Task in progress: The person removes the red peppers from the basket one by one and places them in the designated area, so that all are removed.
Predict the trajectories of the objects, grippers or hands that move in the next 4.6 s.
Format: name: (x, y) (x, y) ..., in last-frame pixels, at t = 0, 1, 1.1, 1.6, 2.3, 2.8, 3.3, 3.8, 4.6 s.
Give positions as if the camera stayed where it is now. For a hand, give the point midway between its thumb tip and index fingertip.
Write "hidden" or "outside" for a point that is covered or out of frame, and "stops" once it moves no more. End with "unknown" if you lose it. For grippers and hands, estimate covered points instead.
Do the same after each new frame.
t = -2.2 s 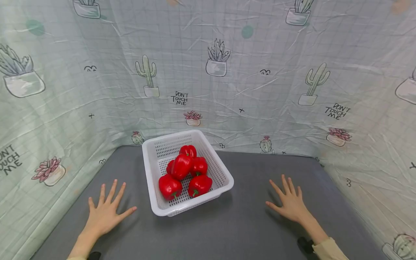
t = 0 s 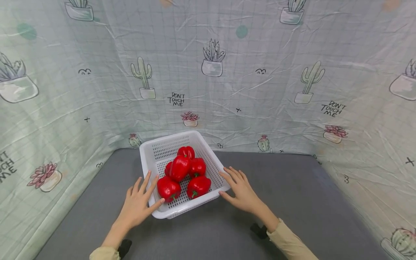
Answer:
right hand: (219, 184) (194, 157) (191, 154) (177, 157) (175, 168) (178, 169) (177, 169) (178, 168) (186, 166)

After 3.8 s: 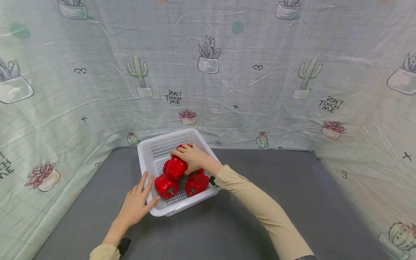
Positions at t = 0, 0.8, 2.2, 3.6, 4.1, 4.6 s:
red bell pepper: (177, 167) (184, 165) (227, 166) (247, 162) (247, 158) (244, 154)
right hand: (176, 166) (183, 164) (225, 166) (244, 161) (245, 155) (241, 152)

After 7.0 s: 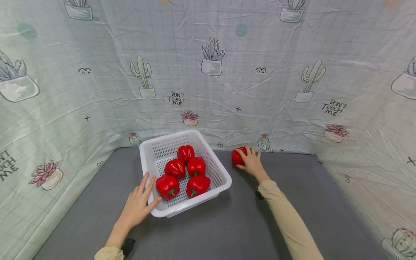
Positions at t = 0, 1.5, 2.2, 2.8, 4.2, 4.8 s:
right hand: (235, 157) (230, 162) (217, 167) (204, 177) (190, 187) (191, 188)

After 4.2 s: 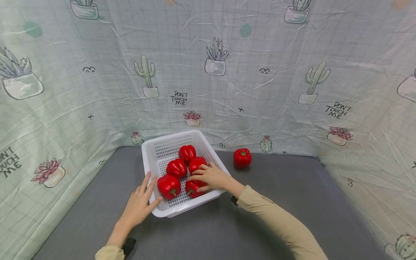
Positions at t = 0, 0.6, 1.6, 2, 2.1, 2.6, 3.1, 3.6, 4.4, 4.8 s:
red bell pepper: (196, 187) (196, 187) (205, 176) (209, 174) (210, 173) (220, 174) (228, 175) (243, 174) (262, 174) (266, 171)
right hand: (192, 187) (192, 188) (202, 177) (207, 176) (209, 175) (217, 176) (225, 176) (240, 175) (259, 173) (263, 170)

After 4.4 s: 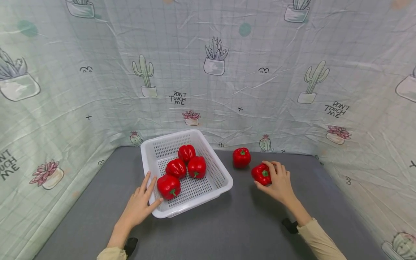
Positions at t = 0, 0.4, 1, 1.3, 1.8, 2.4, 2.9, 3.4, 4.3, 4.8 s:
red bell pepper: (262, 174) (265, 170) (267, 166) (265, 163) (260, 159) stops
right hand: (259, 173) (263, 169) (263, 164) (261, 160) (256, 157) (254, 158) (255, 158) (255, 157) (252, 155) (247, 157)

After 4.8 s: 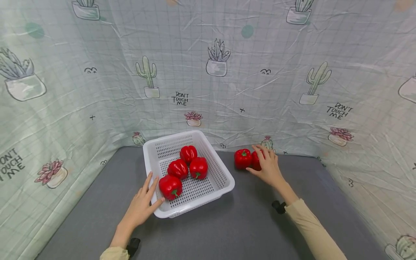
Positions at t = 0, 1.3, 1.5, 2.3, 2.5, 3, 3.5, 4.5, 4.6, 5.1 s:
right hand: (249, 158) (204, 174) (196, 174) (179, 153) (179, 153) (182, 163) (188, 173) (193, 171) stops

